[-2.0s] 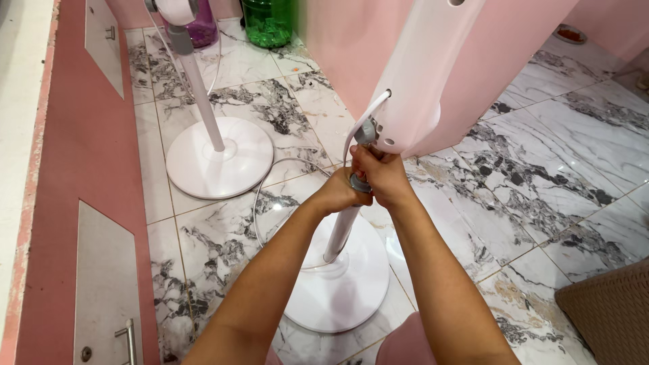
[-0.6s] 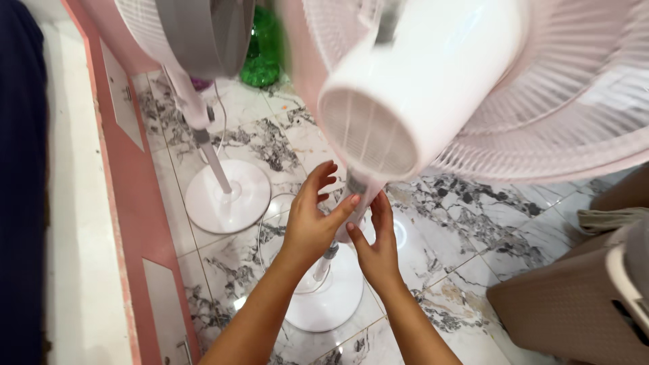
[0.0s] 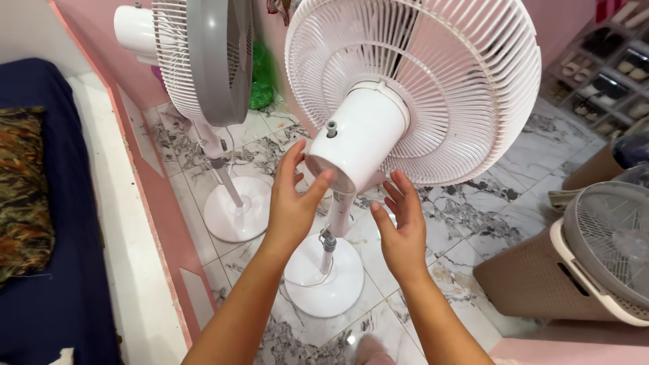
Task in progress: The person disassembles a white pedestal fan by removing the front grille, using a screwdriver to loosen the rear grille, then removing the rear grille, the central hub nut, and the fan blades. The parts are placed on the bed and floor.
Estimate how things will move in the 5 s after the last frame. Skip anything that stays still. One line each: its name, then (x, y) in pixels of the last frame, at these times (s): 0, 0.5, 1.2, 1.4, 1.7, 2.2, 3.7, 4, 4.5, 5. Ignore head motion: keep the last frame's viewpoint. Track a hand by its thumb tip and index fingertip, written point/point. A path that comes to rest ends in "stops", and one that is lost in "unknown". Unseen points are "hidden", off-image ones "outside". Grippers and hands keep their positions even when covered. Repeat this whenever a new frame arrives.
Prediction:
white pedestal fan without front grille: (367, 130) (362, 152) (363, 147) (362, 150) (366, 159) (350, 194) (602, 330) (618, 336) (555, 290) (547, 239)
left hand: (329, 177)/(301, 143) (361, 190)/(294, 149) (366, 191)/(297, 156) (366, 193)/(297, 159) (353, 198)/(293, 165) (275, 194)/(249, 175) outside outside outside outside
right hand: (374, 206)/(398, 172) (379, 211)/(393, 168) (440, 221)/(452, 197) (505, 142)/(564, 99) (491, 144)/(560, 88) (494, 270)/(538, 170) (503, 218)/outside (480, 159)/(589, 58) (448, 98)/(432, 55) (375, 58)/(359, 42)

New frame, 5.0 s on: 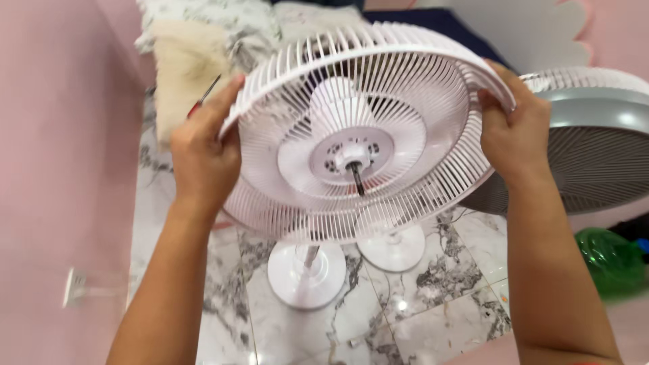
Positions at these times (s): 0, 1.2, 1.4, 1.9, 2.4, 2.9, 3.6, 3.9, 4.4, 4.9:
white pedestal fan without front grille: (350, 157) (332, 164) (330, 169) (332, 169) (288, 177) (181, 190) (118, 203) (84, 215) (66, 205) (40, 202)
left hand: (241, 120)/(241, 76) (199, 151)/(187, 118) (193, 160)/(182, 129) (187, 162)/(177, 142) (120, 189)/(110, 176) outside outside outside outside (178, 141)/(159, 129)
right hand: (487, 98)/(482, 68) (453, 142)/(463, 120) (465, 142)/(472, 126) (477, 138)/(480, 127) (423, 135)/(425, 123) (305, 123)/(306, 98) (235, 131)/(234, 99) (211, 144)/(204, 104) (205, 153)/(196, 114) (212, 141)/(194, 121)

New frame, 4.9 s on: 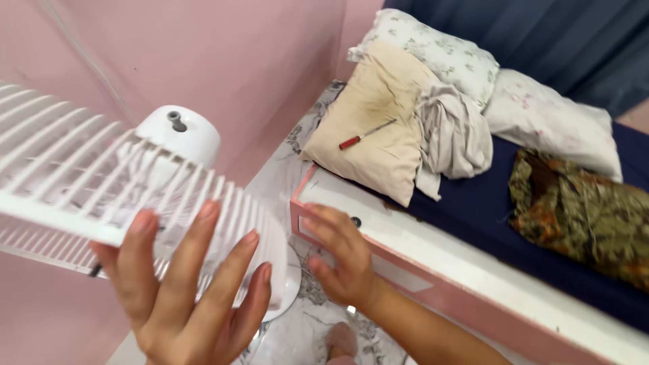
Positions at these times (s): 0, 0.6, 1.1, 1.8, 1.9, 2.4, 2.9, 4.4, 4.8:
red-handled screwdriver: (366, 135) (373, 132) (372, 145) (383, 156) (399, 174) (426, 298) (527, 356) outside outside
left hand: (261, 258)/(250, 238) (301, 235)/(291, 217) (310, 217)/(298, 196) (339, 205)/(330, 186) (341, 199)/(345, 189) (431, 230)/(447, 238) (542, 318)/(559, 333) outside outside
right hand: (308, 252)/(308, 218) (339, 151)/(340, 143) (345, 165)/(343, 158) (362, 206)/(363, 193) (372, 230)/(373, 218) outside outside outside outside

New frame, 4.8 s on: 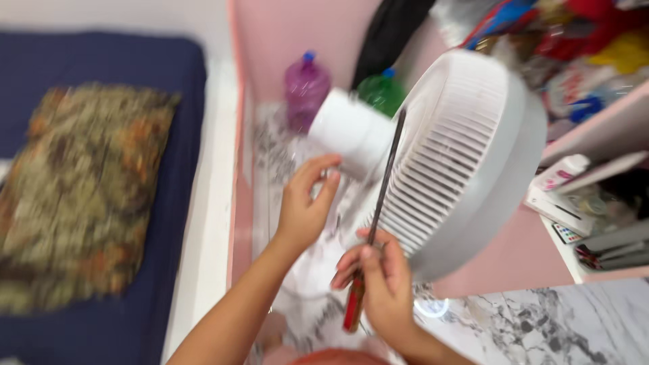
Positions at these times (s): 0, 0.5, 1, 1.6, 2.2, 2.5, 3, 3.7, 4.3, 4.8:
white pedestal fan with grey front grille: (436, 162) (422, 156) (424, 150) (420, 115) (436, 93) (424, 80) stops
red-handled screwdriver: (375, 221) (354, 179) (377, 165) (408, 138) (414, 96) (401, 77) (388, 68) (380, 60) (381, 63) (390, 52)
left hand: (336, 175)/(340, 159) (353, 127)/(356, 97) (359, 135)/(370, 90) (368, 124)/(376, 82) (381, 100)/(386, 61) (381, 59)/(384, 40) (418, 44)/(430, 51) (421, 45)/(427, 56) (415, 56)/(431, 54) (423, 51)/(448, 30)
right hand: (370, 250)/(361, 232) (343, 195)/(343, 185) (363, 185)/(368, 177) (400, 160)/(405, 152) (402, 103)/(402, 97) (394, 80)/(389, 80) (385, 67)/(378, 66) (374, 63)/(369, 66) (390, 62)/(380, 67) (401, 53)/(388, 54)

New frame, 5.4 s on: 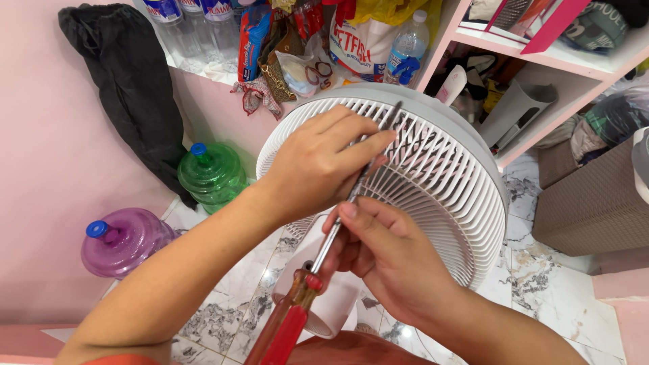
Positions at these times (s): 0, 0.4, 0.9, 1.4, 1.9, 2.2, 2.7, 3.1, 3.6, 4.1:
red-handled screwdriver: (333, 231) (332, 237) (335, 245) (334, 229) (339, 214) (341, 208) (345, 204) (344, 203) stops
left hand: (376, 162)/(391, 135) (371, 181)/(387, 148) (379, 186)/(394, 156) (385, 168)/(389, 140) (370, 162)/(387, 131) (379, 158)/(383, 132) (383, 155)/(386, 130) (383, 156)/(384, 130) (378, 163)/(383, 132) (369, 167)/(383, 136)
right hand: (352, 206)/(331, 227) (378, 237)/(362, 222) (340, 252)/(335, 230) (345, 240)/(340, 213) (347, 234)/(340, 204) (363, 253)/(335, 212) (362, 260)/(332, 214) (362, 255)/(329, 214) (368, 251)/(337, 210) (359, 237)/(345, 205)

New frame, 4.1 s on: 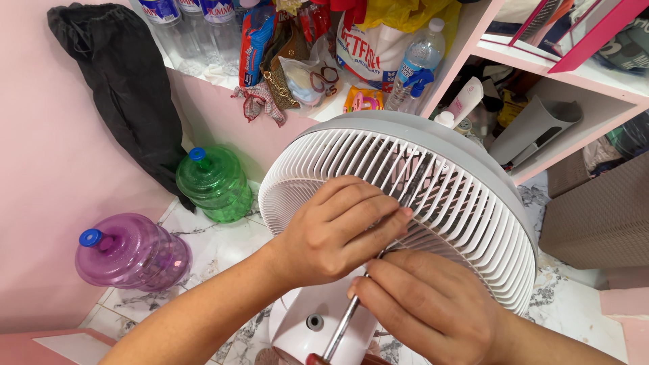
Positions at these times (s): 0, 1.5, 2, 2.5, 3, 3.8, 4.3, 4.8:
left hand: (388, 240)/(403, 213) (400, 234)/(403, 210) (388, 240)/(404, 208) (395, 227)/(400, 206) (385, 231)/(405, 210) (404, 222)/(397, 206) (386, 241)/(405, 215) (402, 232)/(407, 210)
right hand: (379, 313)/(367, 283) (386, 306)/(365, 268) (399, 306)/(373, 262) (390, 308)/(365, 271) (392, 300)/(368, 269) (378, 313)/(358, 284) (386, 316)/(361, 279) (360, 311)/(357, 296)

